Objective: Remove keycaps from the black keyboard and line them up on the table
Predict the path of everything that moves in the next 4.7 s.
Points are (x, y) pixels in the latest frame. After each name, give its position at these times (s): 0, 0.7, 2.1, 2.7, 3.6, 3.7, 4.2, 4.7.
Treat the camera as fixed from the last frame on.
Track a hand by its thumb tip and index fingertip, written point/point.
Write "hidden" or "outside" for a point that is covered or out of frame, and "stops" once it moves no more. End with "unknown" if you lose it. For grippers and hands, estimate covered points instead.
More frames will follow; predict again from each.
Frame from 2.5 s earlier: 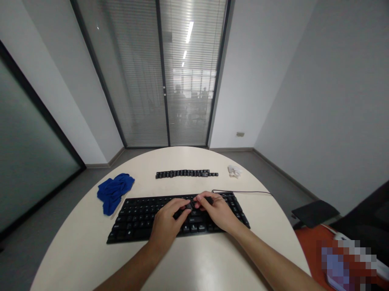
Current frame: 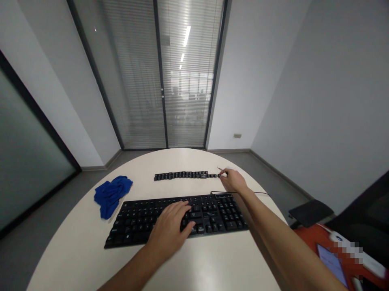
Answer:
black wire keycap puller: (224, 172) (236, 173) (228, 186) (227, 186) (229, 189) (229, 189) stops
left hand: (190, 222)/(191, 209) (194, 232)/(197, 208) stops
right hand: (222, 177)/(221, 174) (234, 166)/(227, 176) (224, 176)/(223, 187) (219, 181)/(224, 193) (222, 195)/(219, 195) (222, 194)/(219, 193) stops

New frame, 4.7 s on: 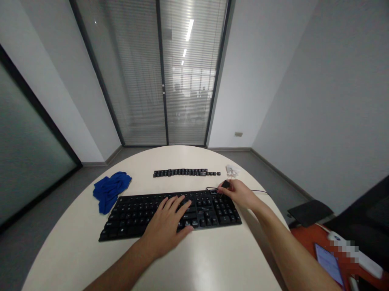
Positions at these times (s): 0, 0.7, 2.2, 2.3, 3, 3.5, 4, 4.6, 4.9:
black wire keycap puller: (226, 184) (226, 181) (199, 195) (199, 194) (199, 195) (201, 198) (199, 204) (225, 181) (230, 175)
black keycap: hidden hidden hidden hidden (187, 208) (182, 206) (186, 206) (214, 178) (225, 177)
left hand: (190, 226)/(192, 202) (190, 226)/(191, 202) (185, 210)/(190, 205) (185, 210)/(190, 205) (186, 211)/(188, 208) (182, 207)/(184, 205) (185, 209)/(183, 206) (187, 215)/(185, 201) (186, 215)/(185, 202)
right hand: (218, 189)/(218, 192) (217, 183)/(217, 187) (190, 200)/(187, 200) (190, 200)/(189, 199) (190, 201)/(189, 201) (200, 187)/(195, 195) (190, 208)/(184, 202) (218, 181)/(215, 177) (228, 179)/(227, 176)

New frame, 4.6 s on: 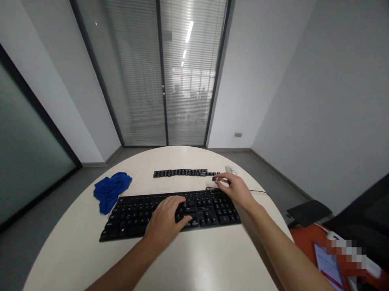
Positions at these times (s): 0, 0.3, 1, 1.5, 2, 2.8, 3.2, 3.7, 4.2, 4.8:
black wire keycap puller: (224, 181) (230, 175) (226, 172) (238, 167) (230, 164) (231, 181) (230, 181) (230, 182) (229, 185) (228, 185)
black keycap: (214, 179) (224, 178) (222, 173) stops
small clear plastic box: (232, 170) (232, 170) (232, 170) (231, 169) (223, 164) stops
left hand: (187, 216)/(185, 201) (186, 215)/(185, 202) (185, 215)/(185, 203) (185, 215)/(184, 203) (187, 218)/(187, 202) (189, 224)/(192, 205) stops
right hand: (217, 181)/(215, 178) (227, 179)/(226, 176) (225, 176)/(224, 174) (233, 170)/(238, 166) (226, 166)/(230, 164) (228, 171)/(226, 185) (227, 173)/(225, 187) (225, 175)/(224, 188) (223, 178)/(223, 190) (223, 178)/(223, 191)

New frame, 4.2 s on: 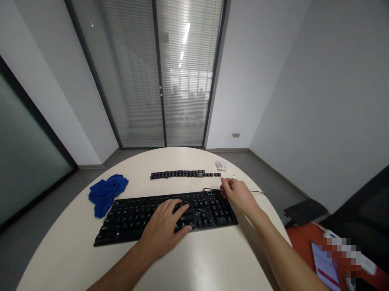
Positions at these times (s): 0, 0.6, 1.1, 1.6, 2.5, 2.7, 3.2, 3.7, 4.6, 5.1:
black wire keycap puller: (226, 185) (225, 186) (226, 185) (230, 186) (202, 196) (199, 199) (199, 199) (199, 199) (197, 206) (213, 188)
black keycap: hidden hidden hidden hidden hidden hidden (188, 210) (188, 213) (185, 209) (200, 186)
left hand: (187, 225)/(189, 206) (187, 225)/(189, 206) (187, 225)/(189, 206) (187, 225)/(189, 206) (184, 212)/(184, 203) (184, 212)/(186, 207) (183, 212)/(188, 209) (185, 215)/(191, 211) (183, 211)/(183, 209) (184, 215)/(186, 202)
right hand: (221, 178)/(221, 191) (220, 179)/(221, 191) (218, 182)/(220, 193) (221, 190)/(222, 194) (192, 197)/(189, 196) (189, 202)/(186, 199) (188, 202)/(184, 202) (186, 201)/(185, 202) (188, 210)/(186, 208) (203, 188)/(201, 187)

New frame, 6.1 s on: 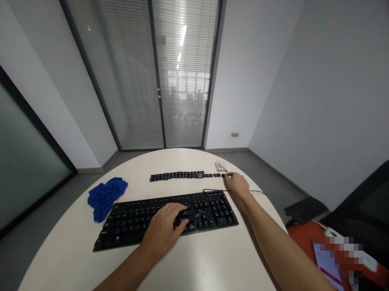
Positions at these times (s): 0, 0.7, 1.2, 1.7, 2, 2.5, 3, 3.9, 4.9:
black wire keycap puller: (229, 175) (229, 175) (232, 175) (231, 176) (233, 175) (235, 176) (234, 184) (230, 184) (231, 186)
left hand: (184, 218)/(187, 210) (184, 219)/(187, 211) (186, 222)/(188, 211) (186, 222)/(188, 211) (186, 222)/(188, 211) (187, 223)/(188, 211) (187, 231)/(190, 211) stops
right hand: (226, 175)/(228, 176) (224, 175)/(227, 176) (227, 175)/(229, 178) (226, 177)/(227, 179) (227, 172)/(228, 178) (224, 174)/(225, 183) (228, 172)/(229, 184) (226, 173)/(226, 182) (223, 193)/(224, 194)

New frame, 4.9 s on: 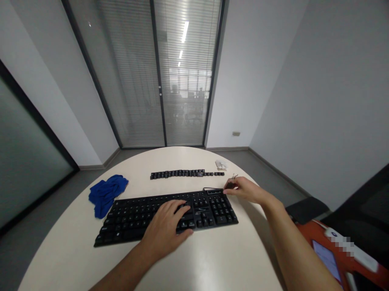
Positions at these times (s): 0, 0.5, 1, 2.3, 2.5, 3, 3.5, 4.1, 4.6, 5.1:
black wire keycap puller: (231, 184) (229, 182) (230, 179) (194, 193) (194, 193) (194, 193) (193, 196) (192, 196) (193, 197) (194, 201)
left hand: (187, 228)/(190, 209) (187, 228)/(191, 208) (187, 229)/(190, 209) (181, 208)/(182, 210) (181, 210)/(183, 208) (179, 208)/(182, 207) (178, 204)/(180, 204) (178, 203)/(179, 202) (174, 206)/(178, 202) (176, 204)/(177, 199)
right hand: (223, 191)/(224, 192) (223, 189)/(224, 194) (223, 187)/(227, 192) (183, 200)/(183, 202) (183, 198)/(183, 201) (183, 199)/(182, 198) (182, 201)/(180, 199) (181, 201)/(179, 199) (182, 195)/(180, 199) (183, 205)/(180, 198)

